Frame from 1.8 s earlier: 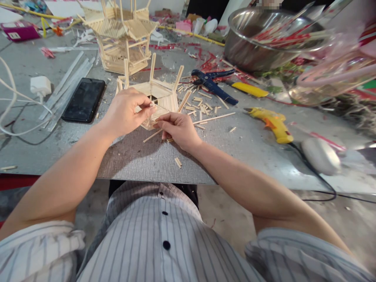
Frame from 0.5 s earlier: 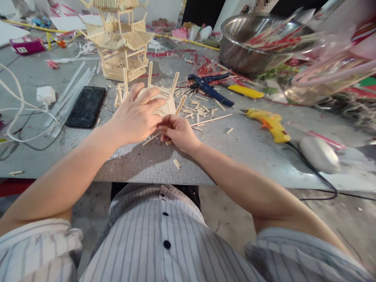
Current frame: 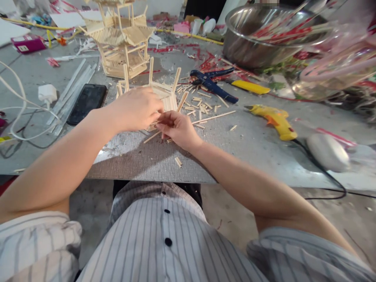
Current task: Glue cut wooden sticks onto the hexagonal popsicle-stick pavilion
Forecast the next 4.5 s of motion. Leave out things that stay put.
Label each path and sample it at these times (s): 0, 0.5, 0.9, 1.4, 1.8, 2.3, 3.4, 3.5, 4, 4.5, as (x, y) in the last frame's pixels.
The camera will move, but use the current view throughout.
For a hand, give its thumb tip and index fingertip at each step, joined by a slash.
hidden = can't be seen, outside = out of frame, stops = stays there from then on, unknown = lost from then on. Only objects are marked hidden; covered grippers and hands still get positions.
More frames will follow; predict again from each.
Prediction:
right hand: (153, 126)/(158, 122) (155, 127)/(159, 126) (154, 127)/(159, 126) (155, 127)/(156, 127) stops

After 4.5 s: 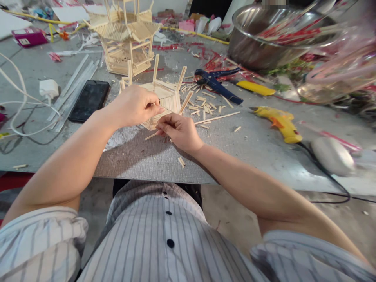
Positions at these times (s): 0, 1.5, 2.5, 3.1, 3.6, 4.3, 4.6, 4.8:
left hand: (162, 108)/(156, 113) (154, 115)/(151, 117) (155, 115)/(151, 117) (155, 115)/(151, 118) (155, 115)/(153, 116) (160, 106)/(155, 108) (165, 105)/(155, 110) (163, 102)/(153, 110)
right hand: (158, 126)/(158, 127) (157, 125)/(158, 127) (157, 126)/(159, 126) (155, 126)/(158, 123) (164, 125)/(164, 122) (207, 85)/(209, 100) (234, 101)/(231, 98) (237, 114)/(232, 113)

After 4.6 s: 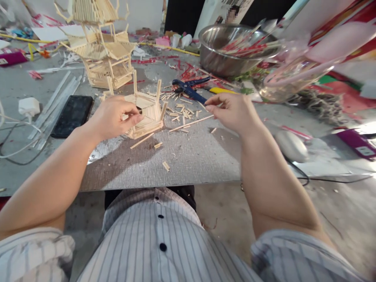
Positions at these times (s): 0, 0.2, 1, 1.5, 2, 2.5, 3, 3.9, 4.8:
yellow hot glue gun: (247, 122) (247, 122) (247, 122) (247, 122) (247, 122) (247, 122) (248, 117) (248, 109) (224, 103)
short cut wooden stick: hidden hidden hidden (180, 110) (186, 126) (191, 142) (188, 145) (182, 139) (177, 133)
left hand: (144, 118)/(137, 122) (142, 115)/(135, 122) (149, 95)/(147, 98) (174, 112)/(174, 117) (176, 111)/(175, 120) (188, 145)/(192, 142) (184, 150)/(181, 159) (179, 144)/(181, 150) (174, 137)/(177, 144)
right hand: (206, 109)/(203, 106) (211, 119)/(207, 118) (198, 115)/(199, 116) (180, 113)/(179, 114) (171, 118)/(176, 111) (192, 144)/(193, 143) (237, 116)/(239, 113) (244, 121)/(247, 115) (206, 122)/(208, 116)

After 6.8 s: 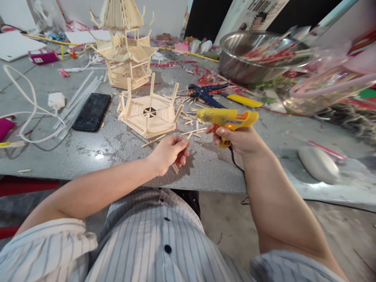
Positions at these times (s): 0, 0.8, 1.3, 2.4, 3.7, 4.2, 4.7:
yellow hot glue gun: (229, 121) (235, 122) (234, 125) (231, 126) (235, 125) stops
short cut wooden stick: (189, 137) (185, 132) stops
right hand: (214, 130)/(211, 129) (223, 131)/(218, 132) (220, 137)/(222, 137) (214, 138)/(219, 136) (217, 136)/(222, 134) (217, 136)/(228, 136) (218, 136)/(229, 134)

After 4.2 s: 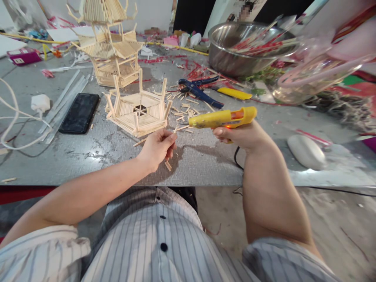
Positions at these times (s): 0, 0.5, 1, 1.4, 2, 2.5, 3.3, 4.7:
yellow hot glue gun: (224, 120) (224, 119) (265, 99) (256, 104) (236, 116) (232, 119) (234, 119) (261, 118)
left hand: (174, 135)/(173, 139) (175, 136)/(174, 141) (178, 135)/(178, 142) (177, 135)/(179, 141) (177, 133)/(180, 141) (177, 131)/(181, 140) (179, 132)/(179, 140) (183, 133)/(180, 141)
right hand: (206, 132)/(217, 130) (206, 132)/(218, 129) (254, 97)/(263, 103) unknown

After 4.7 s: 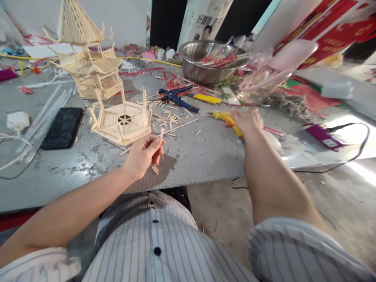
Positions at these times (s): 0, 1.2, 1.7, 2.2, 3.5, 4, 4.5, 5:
short cut wooden stick: (162, 134) (168, 142) (159, 138) (163, 136) (156, 131) stops
left hand: (165, 139)/(163, 147) (166, 147)/(166, 153) (131, 105)/(133, 103) (149, 119)/(155, 111) (145, 121)/(148, 123) (145, 127)/(143, 128) (142, 127)/(141, 131) (142, 127)/(140, 132)
right hand: (229, 108)/(250, 110) (158, 132)/(162, 135) (156, 133)/(158, 132) (160, 131)/(162, 129) (160, 132)/(160, 137) (159, 131)/(160, 136) stops

